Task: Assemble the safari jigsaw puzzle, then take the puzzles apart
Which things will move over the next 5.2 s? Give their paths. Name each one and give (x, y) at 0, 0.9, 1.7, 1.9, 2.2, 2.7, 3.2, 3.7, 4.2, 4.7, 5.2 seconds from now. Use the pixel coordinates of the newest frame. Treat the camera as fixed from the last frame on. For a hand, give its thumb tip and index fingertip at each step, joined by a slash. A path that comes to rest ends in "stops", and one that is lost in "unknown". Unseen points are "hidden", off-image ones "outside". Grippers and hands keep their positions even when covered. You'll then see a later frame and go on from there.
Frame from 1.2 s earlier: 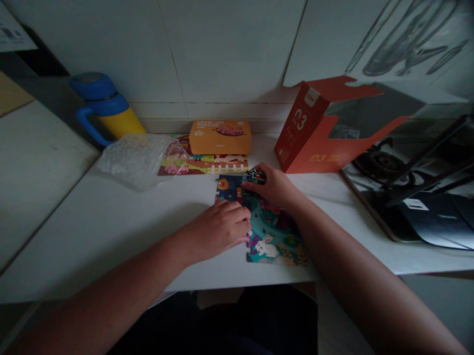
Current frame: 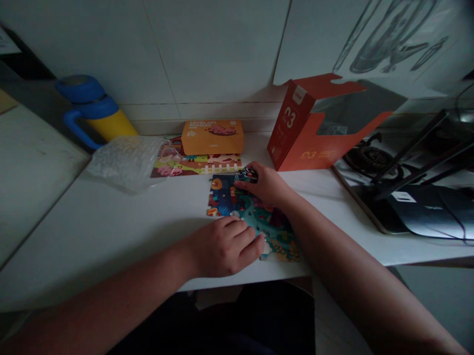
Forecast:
stack of puzzle pieces: (247, 176) (247, 175) (243, 178) (246, 174) (245, 175) (244, 176) (242, 177) (246, 170) (245, 170) (242, 175) (233, 182)
white and teal rabbit puzzle piece: (261, 247) (251, 219) (218, 184) (213, 184) (230, 196) (238, 210) (226, 190) (227, 182) (225, 180) (226, 181) hidden
left hand: (255, 250)/(263, 240) (246, 229)/(251, 225) (213, 181)/(207, 175) (214, 187)/(211, 169) (220, 200)/(233, 199) (234, 216)/(243, 213) (214, 190)/(227, 186) (216, 189)/(220, 181) (223, 185)/(218, 186) (221, 181)/(218, 184) (225, 192)/(224, 194)
right hand: (236, 184)/(245, 175) (235, 184)/(245, 175) (242, 175)/(237, 180) (247, 160)/(239, 169) (245, 162)/(237, 170) (241, 166)/(235, 175) (240, 167)/(235, 173) (241, 165)/(240, 169) (239, 169)/(241, 170) (232, 181)/(236, 167) (230, 188)/(227, 171)

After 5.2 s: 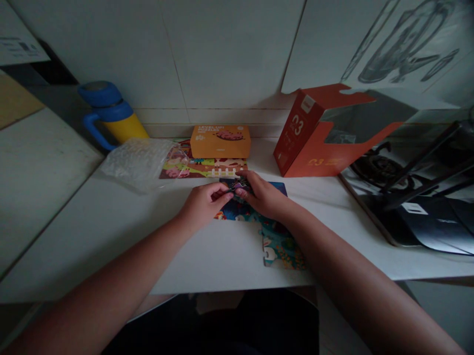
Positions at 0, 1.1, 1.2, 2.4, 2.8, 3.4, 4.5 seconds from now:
stack of puzzle pieces: (240, 186) (240, 191) (240, 191) (275, 181) (263, 183) (247, 196) (245, 195)
partly assembled jungle puzzle: (270, 225) (270, 225) (270, 225) (259, 217) (251, 218) (253, 225) (253, 225)
left hand: (232, 195)/(231, 197) (227, 192)/(231, 186) (229, 193)/(233, 184) (221, 210)/(217, 187) (214, 217)/(208, 186) (213, 199)/(207, 184) (221, 205)/(216, 193)
right hand: (237, 192)/(234, 175) (234, 204)/(233, 184) (233, 205)/(234, 182) (260, 190)/(266, 186) (248, 194)/(254, 183) (235, 209)/(238, 196) (235, 210)/(237, 195)

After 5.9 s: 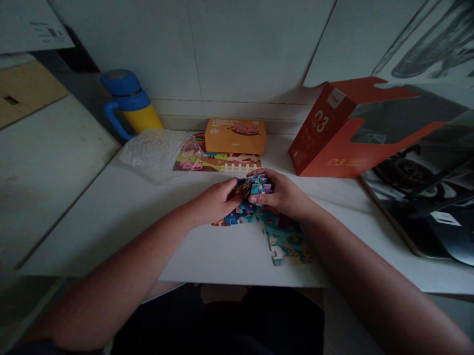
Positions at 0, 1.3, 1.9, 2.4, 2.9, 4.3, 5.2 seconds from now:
orange and blue puzzle piece: (221, 221) (221, 221) (221, 221) (220, 217) (235, 200) hidden hidden
dark blue edge puzzle piece: (239, 185) (239, 185) (239, 185) (239, 185) hidden (227, 185) (237, 181)
left hand: (245, 198)/(242, 197) (243, 186)/(238, 176) (235, 184)/(232, 179) (224, 231)/(223, 213) (242, 206)/(240, 202) (231, 192)/(227, 184) (237, 182)/(237, 179)

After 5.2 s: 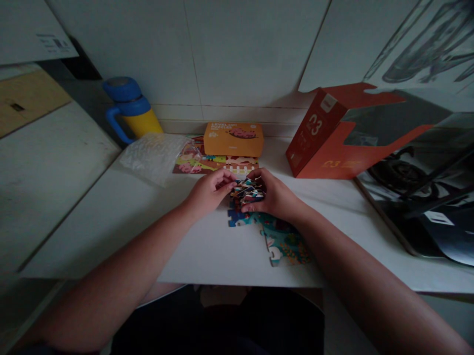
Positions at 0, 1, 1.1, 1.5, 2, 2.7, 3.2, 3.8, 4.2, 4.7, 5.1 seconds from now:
stack of puzzle pieces: (249, 191) (260, 179) (254, 184) (250, 185) (254, 186) (254, 187) (251, 193) (278, 178) (283, 189) (248, 189) (250, 191)
partly assembled jungle puzzle: (273, 224) (273, 224) (273, 224) (273, 224) (273, 224) (273, 224) (273, 224) (273, 224) (268, 221) (255, 221) (255, 221)
dark blue edge puzzle piece: (235, 183) (244, 193) (246, 198) hidden hidden hidden hidden hidden hidden hidden hidden
blue and red puzzle piece: (236, 218) (236, 218) (236, 218) (236, 218) (236, 218) (226, 206) (230, 191) hidden hidden hidden hidden
left hand: (235, 185)/(236, 181) (239, 195)/(241, 194) (242, 200)/(244, 198) (244, 199)/(241, 195) (235, 190)/(234, 187) (234, 214)/(229, 206) (232, 198)/(242, 188) (242, 202)/(245, 190) (250, 229)/(256, 213) (236, 199)/(240, 177) (252, 205)/(247, 177)
right hand: (243, 211)/(248, 180) (250, 190)/(259, 170) (247, 197)/(255, 174) (246, 197)/(247, 178) (247, 201)/(251, 177) (247, 202)/(252, 182) (244, 216)/(247, 185) (265, 193)/(269, 181) (275, 199)/(274, 196) (241, 206)/(245, 182) (244, 206)/(245, 180)

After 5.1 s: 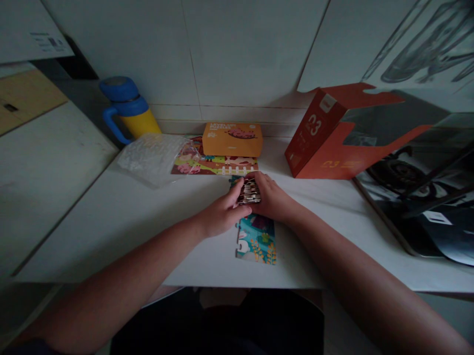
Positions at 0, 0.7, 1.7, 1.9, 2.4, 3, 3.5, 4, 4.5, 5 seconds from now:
stack of puzzle pieces: (249, 192) (250, 192) (274, 182) (272, 182) (262, 187) (255, 194) (247, 199) (248, 194) (248, 192) (249, 188)
partly assembled jungle puzzle: (255, 224) (255, 224) (255, 224) (252, 218) (245, 220) (249, 226) stops
dark leafy puzzle piece: (237, 184) (237, 184) (237, 184) (237, 184) (222, 190) (218, 189) (229, 190) (224, 196) (222, 198) (225, 201)
left hand: (251, 207)/(246, 178) (248, 195)/(248, 171) (232, 187)/(234, 185) (231, 194)/(233, 197) (226, 212)/(219, 185) (221, 193)/(219, 188) (228, 194)/(236, 190) (233, 203)/(229, 186) (224, 210)/(220, 196) (223, 205)/(223, 203)
right hand: (244, 207)/(244, 181) (241, 207)/(242, 183) (261, 195)/(265, 179) (261, 195)/(264, 182) (252, 201)/(253, 184) (247, 213)/(246, 187) (242, 222)/(242, 188) (241, 218)/(242, 188) (241, 211)/(245, 182) (240, 207)/(247, 180)

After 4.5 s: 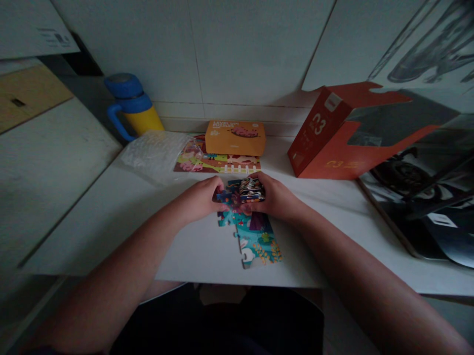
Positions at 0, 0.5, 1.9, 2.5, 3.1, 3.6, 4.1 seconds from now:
teal puzzle piece: (225, 218) (225, 218) (227, 215) (227, 213) (222, 204) (223, 181) (233, 182)
left hand: (226, 208)/(222, 194) (225, 203)/(225, 201) (223, 228)/(224, 205) (230, 226)/(228, 206) (226, 213)/(223, 203) (223, 185)/(223, 183) (223, 187)/(235, 177)
right hand: (243, 209)/(247, 181) (242, 205)/(249, 179) (242, 211)/(244, 181) (242, 211)/(245, 181) (245, 211)/(246, 185) (245, 218)/(241, 190) (245, 217)/(241, 185)

